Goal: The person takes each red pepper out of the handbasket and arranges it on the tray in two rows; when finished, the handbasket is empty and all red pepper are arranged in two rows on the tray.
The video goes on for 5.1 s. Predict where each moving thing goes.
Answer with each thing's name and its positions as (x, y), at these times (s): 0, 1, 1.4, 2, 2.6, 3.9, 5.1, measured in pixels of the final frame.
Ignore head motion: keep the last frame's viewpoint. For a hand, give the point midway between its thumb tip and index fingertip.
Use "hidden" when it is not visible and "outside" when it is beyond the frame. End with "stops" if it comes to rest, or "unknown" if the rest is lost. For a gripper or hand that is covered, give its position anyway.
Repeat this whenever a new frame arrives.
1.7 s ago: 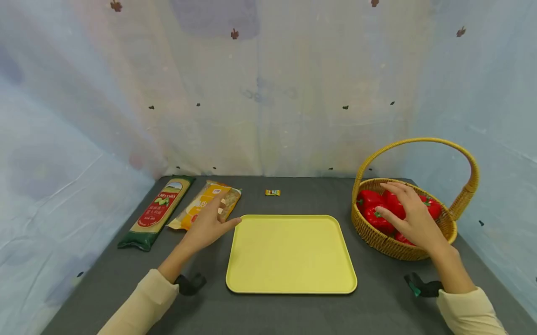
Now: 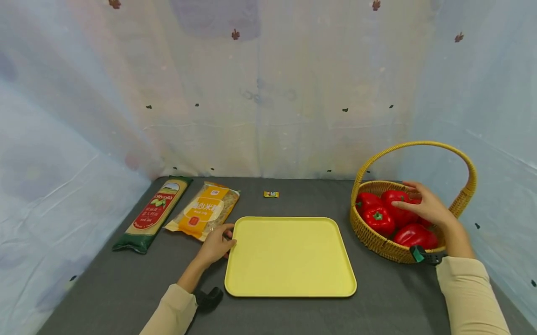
red bell pepper: (399, 204) (400, 204) (403, 199) (349, 198) (282, 210) (249, 217) (247, 216)
right hand: (398, 193) (397, 201) (401, 192) (347, 196) (281, 211) (251, 214) (262, 210)

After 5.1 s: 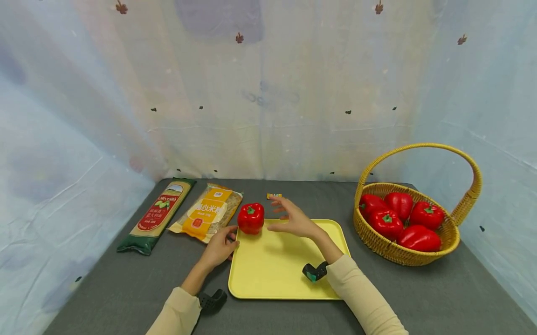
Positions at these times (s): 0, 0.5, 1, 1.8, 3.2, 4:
red bell pepper: (399, 206) (399, 206) (399, 206) (399, 206) (397, 201) (403, 190)
right hand: (265, 211) (306, 208) (367, 190) (398, 173) (392, 197) (403, 185)

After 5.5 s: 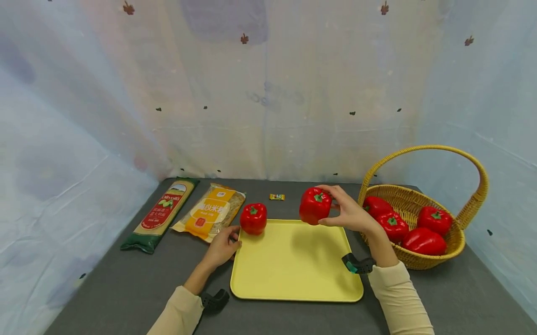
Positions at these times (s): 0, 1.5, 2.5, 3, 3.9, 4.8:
red bell pepper: (315, 206) (290, 219) stops
right hand: (315, 206) (291, 217) (302, 210) (350, 199) (379, 186) (377, 196)

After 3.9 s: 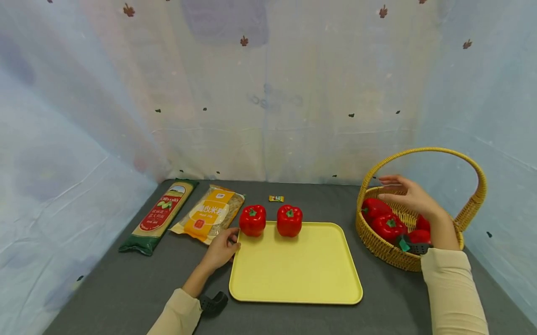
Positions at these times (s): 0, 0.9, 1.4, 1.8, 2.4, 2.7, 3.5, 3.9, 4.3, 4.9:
red bell pepper: (375, 209) (375, 209) (373, 208) (374, 208) (382, 197) (388, 193) (359, 198) (334, 204) (321, 216) (321, 221)
right hand: (378, 188) (376, 198) (373, 203) (376, 204) (384, 190) (393, 187) (367, 195) (341, 198) (324, 211) (324, 217)

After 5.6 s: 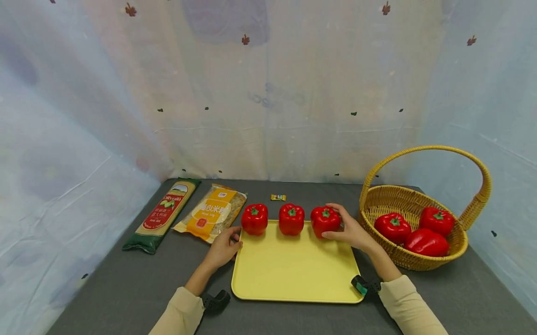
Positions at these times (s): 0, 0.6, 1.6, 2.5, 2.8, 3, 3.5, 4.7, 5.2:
right hand: (323, 219) (326, 218) (326, 212) (395, 181) (409, 177) (412, 180) (418, 190) (420, 198) (417, 211)

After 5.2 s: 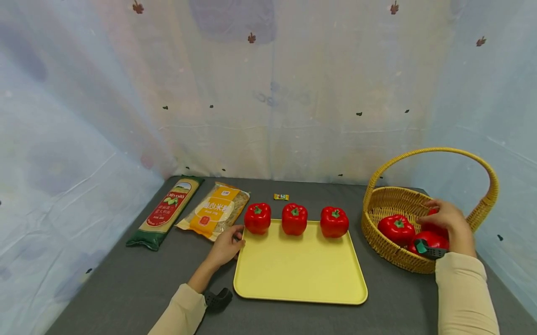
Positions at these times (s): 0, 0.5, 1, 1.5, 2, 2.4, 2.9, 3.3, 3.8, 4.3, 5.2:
red bell pepper: (434, 221) (429, 218) (422, 209) (411, 206) (351, 212) (307, 215) (270, 231) (266, 240) (266, 240) (269, 243) (256, 242)
right hand: (421, 213) (420, 218) (410, 202) (402, 200) (342, 210) (297, 213) (258, 233) (253, 242) (254, 245) (269, 241) (257, 243)

